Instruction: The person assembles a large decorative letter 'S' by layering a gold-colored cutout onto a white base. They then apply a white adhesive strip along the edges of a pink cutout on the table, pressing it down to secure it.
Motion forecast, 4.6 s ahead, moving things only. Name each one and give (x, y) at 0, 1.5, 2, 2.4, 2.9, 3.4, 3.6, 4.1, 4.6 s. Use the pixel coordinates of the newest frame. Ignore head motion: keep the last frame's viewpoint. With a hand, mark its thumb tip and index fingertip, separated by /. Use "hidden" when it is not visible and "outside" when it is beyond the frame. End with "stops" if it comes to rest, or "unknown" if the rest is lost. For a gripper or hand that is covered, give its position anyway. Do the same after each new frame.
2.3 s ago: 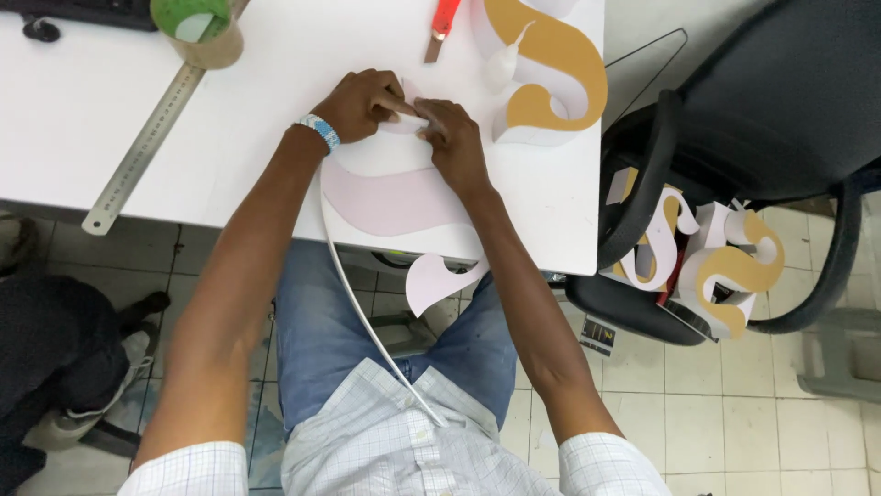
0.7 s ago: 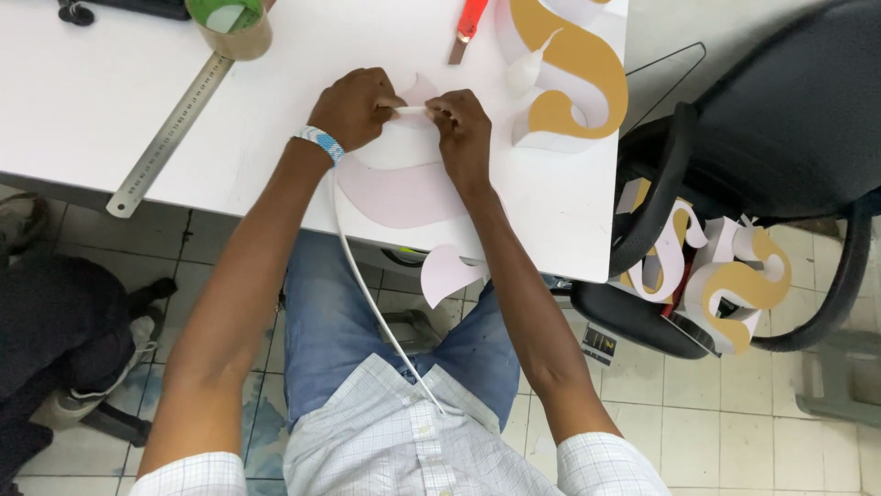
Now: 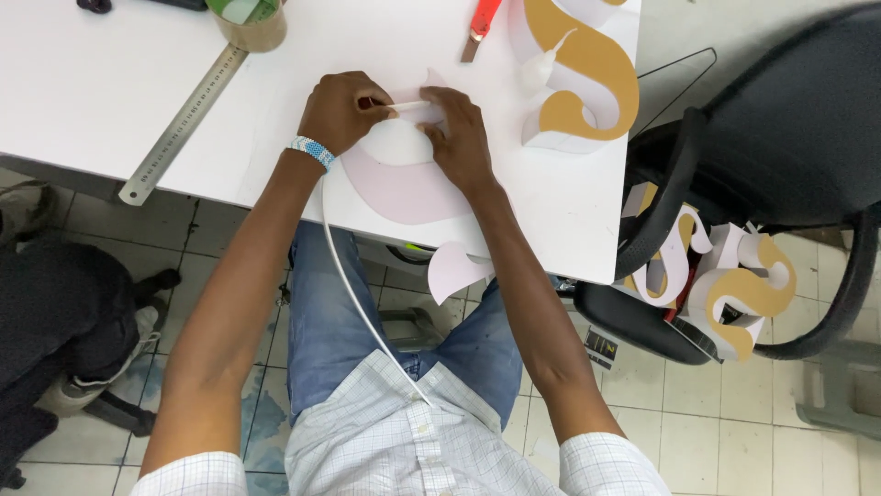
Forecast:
long white edging strip: (326, 227) (300, 237) (379, 233) stops
left hand: (394, 111)/(390, 112) (386, 95)/(378, 96) (441, 117)/(456, 116) (440, 116)/(456, 114) (437, 116)/(445, 111) (436, 113)/(455, 110) (437, 111)/(461, 110) (426, 118)/(471, 110) (442, 116)/(472, 112)
right hand: (421, 123)/(422, 93) (500, 161)/(511, 166) (496, 159)/(506, 154) (483, 124)/(471, 116) (469, 123)/(478, 132) (473, 121)/(476, 121) (484, 124)/(475, 118) (499, 132)/(480, 120) (504, 136)/(479, 121)

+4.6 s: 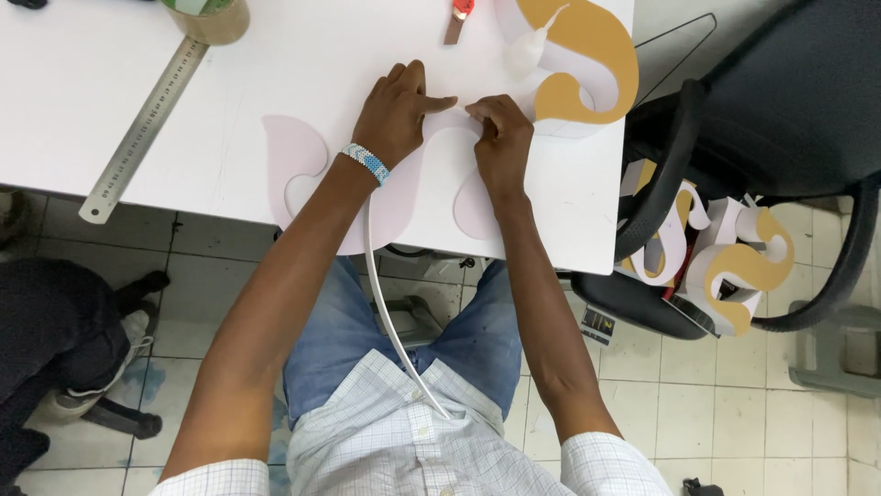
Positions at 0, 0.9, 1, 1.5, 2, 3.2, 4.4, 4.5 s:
small translucent glue bottle: (524, 52) (524, 52) (524, 52) (524, 52) (524, 52) (527, 46) (515, 154) (515, 148)
right hand: (494, 126)/(467, 110) (486, 117)/(468, 110) (484, 120)/(467, 111) (495, 131)/(468, 108) (491, 126)/(465, 110) (509, 63)/(542, 43) (494, 154)/(507, 174) (492, 144)/(510, 176)

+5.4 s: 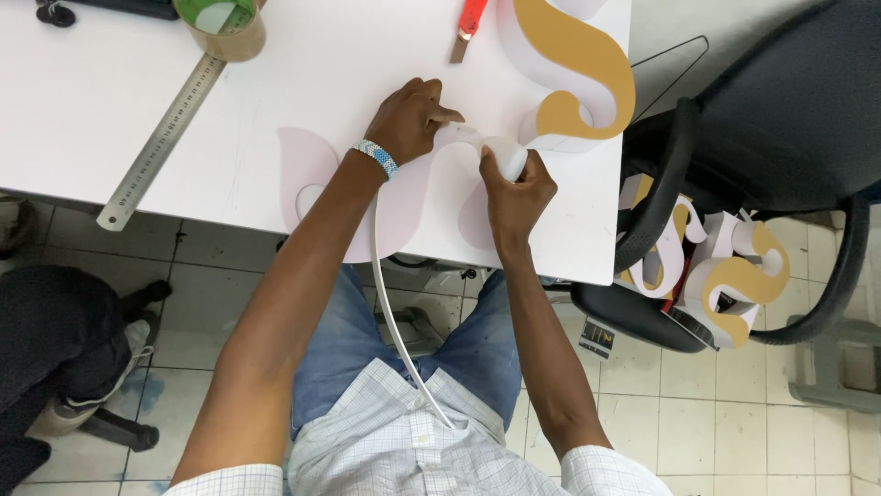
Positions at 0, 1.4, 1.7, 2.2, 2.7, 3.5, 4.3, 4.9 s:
small translucent glue bottle: (504, 156) (503, 154) (499, 154) (552, 132) (487, 70) (481, 79) stops
left hand: (434, 118)/(465, 120) (431, 119)/(464, 122) (426, 122)/(464, 119) (426, 123)/(465, 121) (434, 121)/(467, 122) (436, 120)/(463, 118) (416, 124)/(422, 118) (411, 127)/(415, 125)
right hand: (487, 150)/(517, 188) (486, 148)/(517, 189) (481, 146)/(513, 188) (544, 129)/(549, 131) (471, 76)/(505, 90) (467, 119)/(472, 118) (487, 117)/(477, 123) (473, 120)/(475, 120)

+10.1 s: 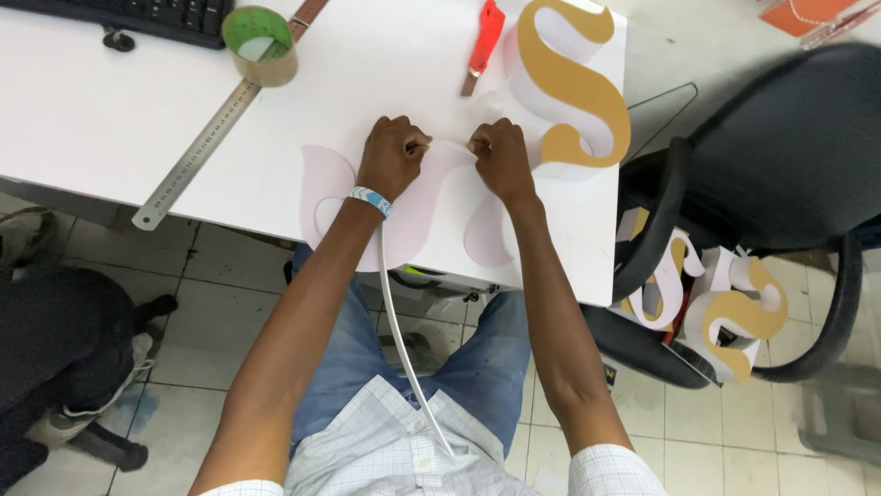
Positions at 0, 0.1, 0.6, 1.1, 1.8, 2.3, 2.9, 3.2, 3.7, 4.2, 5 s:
long white edging strip: (383, 263) (383, 264) (386, 266) (388, 265) (390, 273) (391, 281) (394, 289) (395, 289) (384, 279) stops
left hand: (424, 148)/(427, 148) (423, 148)/(427, 148) (422, 147)/(427, 147) (415, 151)/(422, 144) (397, 169)/(399, 164) (395, 180)/(401, 162) (394, 182)/(398, 162) (399, 183)/(403, 167) (399, 180)/(403, 168) (403, 181)/(403, 166) (408, 183)/(405, 170)
right hand: (476, 141)/(472, 145) (466, 142)/(467, 146) (437, 133)/(434, 136) (449, 132)/(436, 135) (447, 137)/(438, 138) (447, 137)/(438, 138) (450, 134)/(443, 135) (449, 135)/(443, 138) (414, 144)/(410, 141) (423, 144)/(417, 140) (421, 139)/(413, 140)

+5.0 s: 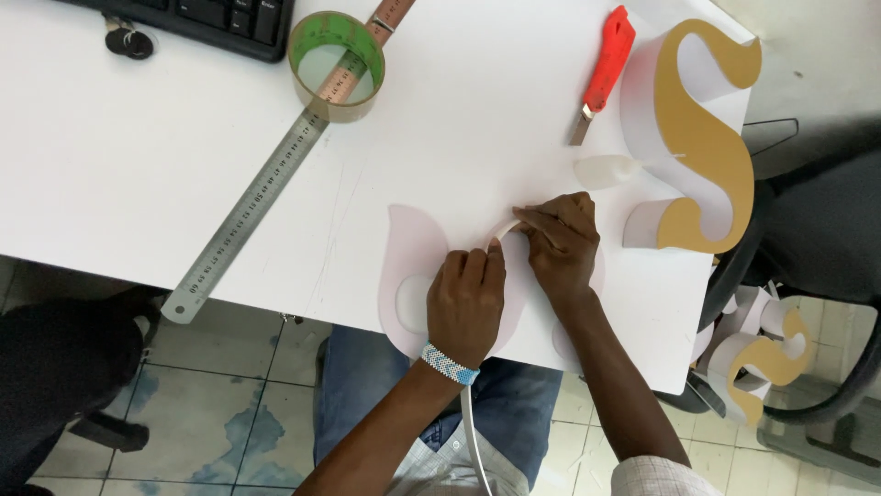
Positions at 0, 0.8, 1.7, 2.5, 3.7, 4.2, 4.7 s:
small translucent glue bottle: (603, 171) (603, 171) (603, 171) (630, 266) (598, 261) (599, 259) (606, 260)
right hand: (521, 212)/(514, 216) (557, 213)/(543, 210) (617, 210)/(631, 210) (627, 262)/(626, 244) (578, 255)/(582, 261) (578, 252)/(582, 259) (586, 251)/(592, 260)

